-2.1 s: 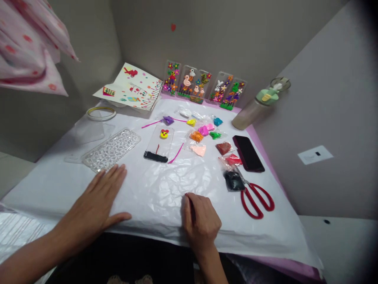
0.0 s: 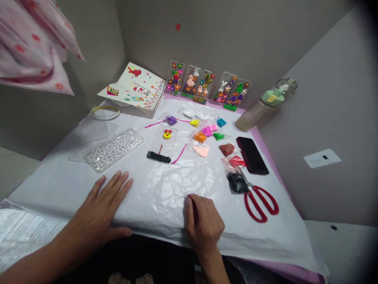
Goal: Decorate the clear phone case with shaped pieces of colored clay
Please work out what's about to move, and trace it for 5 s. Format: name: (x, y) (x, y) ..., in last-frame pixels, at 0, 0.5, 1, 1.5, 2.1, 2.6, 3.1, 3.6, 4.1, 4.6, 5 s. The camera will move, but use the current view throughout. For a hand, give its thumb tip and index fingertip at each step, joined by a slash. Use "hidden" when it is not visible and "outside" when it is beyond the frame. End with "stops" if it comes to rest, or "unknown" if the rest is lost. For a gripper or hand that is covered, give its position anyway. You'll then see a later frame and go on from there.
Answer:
thin reddish-brown clay strip: hidden hidden hidden hidden hidden hidden (127, 182) (132, 176) (149, 147) stops
left hand: (133, 229)/(131, 181) (130, 225)/(132, 182) (126, 226)/(134, 186) (126, 225)/(131, 185) (126, 229)/(132, 188) (122, 229)/(132, 194) (122, 187)/(119, 183) (129, 178)/(130, 178) (149, 145)/(150, 148) stops
right hand: (190, 198)/(188, 195) (190, 198)/(189, 195) (190, 199)/(189, 196) (190, 198)/(189, 195) (190, 198)/(189, 195) (190, 198)/(189, 196) (190, 198)/(189, 196) (191, 199)/(190, 196) (191, 198)/(189, 195) (191, 199)/(188, 196) (177, 181)/(170, 181)

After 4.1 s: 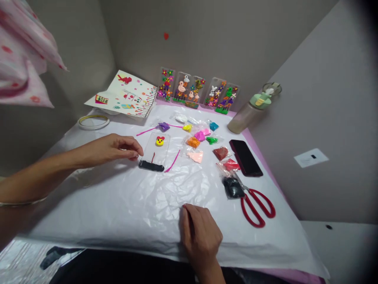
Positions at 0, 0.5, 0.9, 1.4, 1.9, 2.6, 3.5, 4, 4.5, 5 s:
left hand: (140, 155)/(141, 158) (142, 156)/(142, 159) (142, 155)/(143, 159) (141, 153)/(143, 158) (141, 154)/(144, 159) (142, 152)/(144, 158) (143, 151)/(148, 155) (144, 149)/(146, 151) (145, 145)/(145, 148) (145, 147)/(144, 148)
right hand: (186, 209)/(183, 206) (186, 210)/(183, 207) (170, 192)/(163, 193) (155, 150)/(150, 157) (153, 159)/(147, 161) (153, 168)/(144, 163) (152, 168)/(145, 164) stops

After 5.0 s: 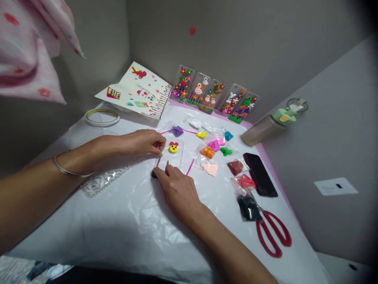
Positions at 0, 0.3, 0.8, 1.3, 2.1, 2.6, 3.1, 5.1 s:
left hand: (158, 153)/(157, 154) (158, 152)/(158, 155) (164, 142)/(166, 143) (169, 212)/(173, 215) (149, 258)/(146, 263) (125, 222)/(136, 207) (132, 251)/(132, 205) (118, 209)/(117, 208)
right hand: (165, 178)/(157, 176) (166, 179)/(155, 171) (188, 160)/(182, 153) (170, 216)/(162, 180) outside/(162, 250) (202, 236)/(194, 229) (202, 240)/(193, 233) (197, 239)/(191, 234)

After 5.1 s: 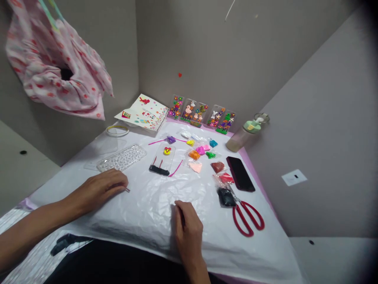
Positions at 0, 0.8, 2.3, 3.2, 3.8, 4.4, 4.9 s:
short reddish-brown clay strip: (128, 189) hidden (139, 175) hidden hidden (158, 163) (158, 164)
left hand: (125, 186)/(125, 189) (126, 214)/(133, 186) (138, 173)/(135, 178) (157, 161)/(157, 167) (158, 163)/(158, 166) (156, 160)/(156, 164) (157, 157)/(159, 165)

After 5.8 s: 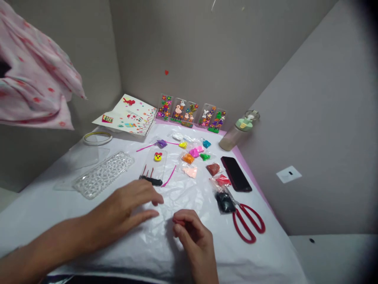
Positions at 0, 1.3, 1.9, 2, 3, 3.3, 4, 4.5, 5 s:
curled reddish-brown clay strip: hidden hidden (117, 222) (117, 220) (119, 208) (108, 211) hidden hidden (98, 230)
left hand: (152, 205)/(160, 201) (109, 227)/(120, 212) (116, 279)/(119, 223) (122, 266)/(125, 214) (116, 262)/(117, 205) (110, 256)/(113, 203) (89, 271)/(90, 216) outside/(119, 225) outside/(146, 246)
right hand: (175, 223)/(172, 222) (172, 229)/(171, 237) (172, 230)/(170, 238) (172, 230)/(169, 238) (171, 231)/(168, 238) stops

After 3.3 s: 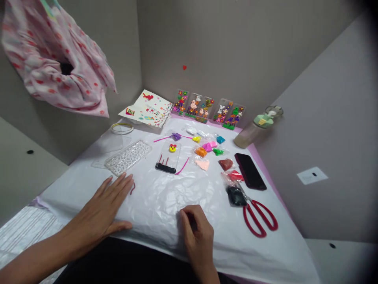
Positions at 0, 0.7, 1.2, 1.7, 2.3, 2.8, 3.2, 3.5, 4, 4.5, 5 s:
curled reddish-brown clay strip: (133, 188) hidden hidden (126, 201) (136, 192) (145, 186) (137, 193) (141, 186) (143, 184) hidden hidden
left hand: (133, 225)/(137, 183) (118, 232)/(119, 190) (131, 251)/(141, 201) (146, 273)/(163, 220) (126, 204)/(132, 200) (145, 185)/(149, 187) (124, 208)/(136, 201) (140, 227)/(142, 194) (138, 222)/(144, 189) (146, 230)/(150, 191) (145, 236)/(149, 193)

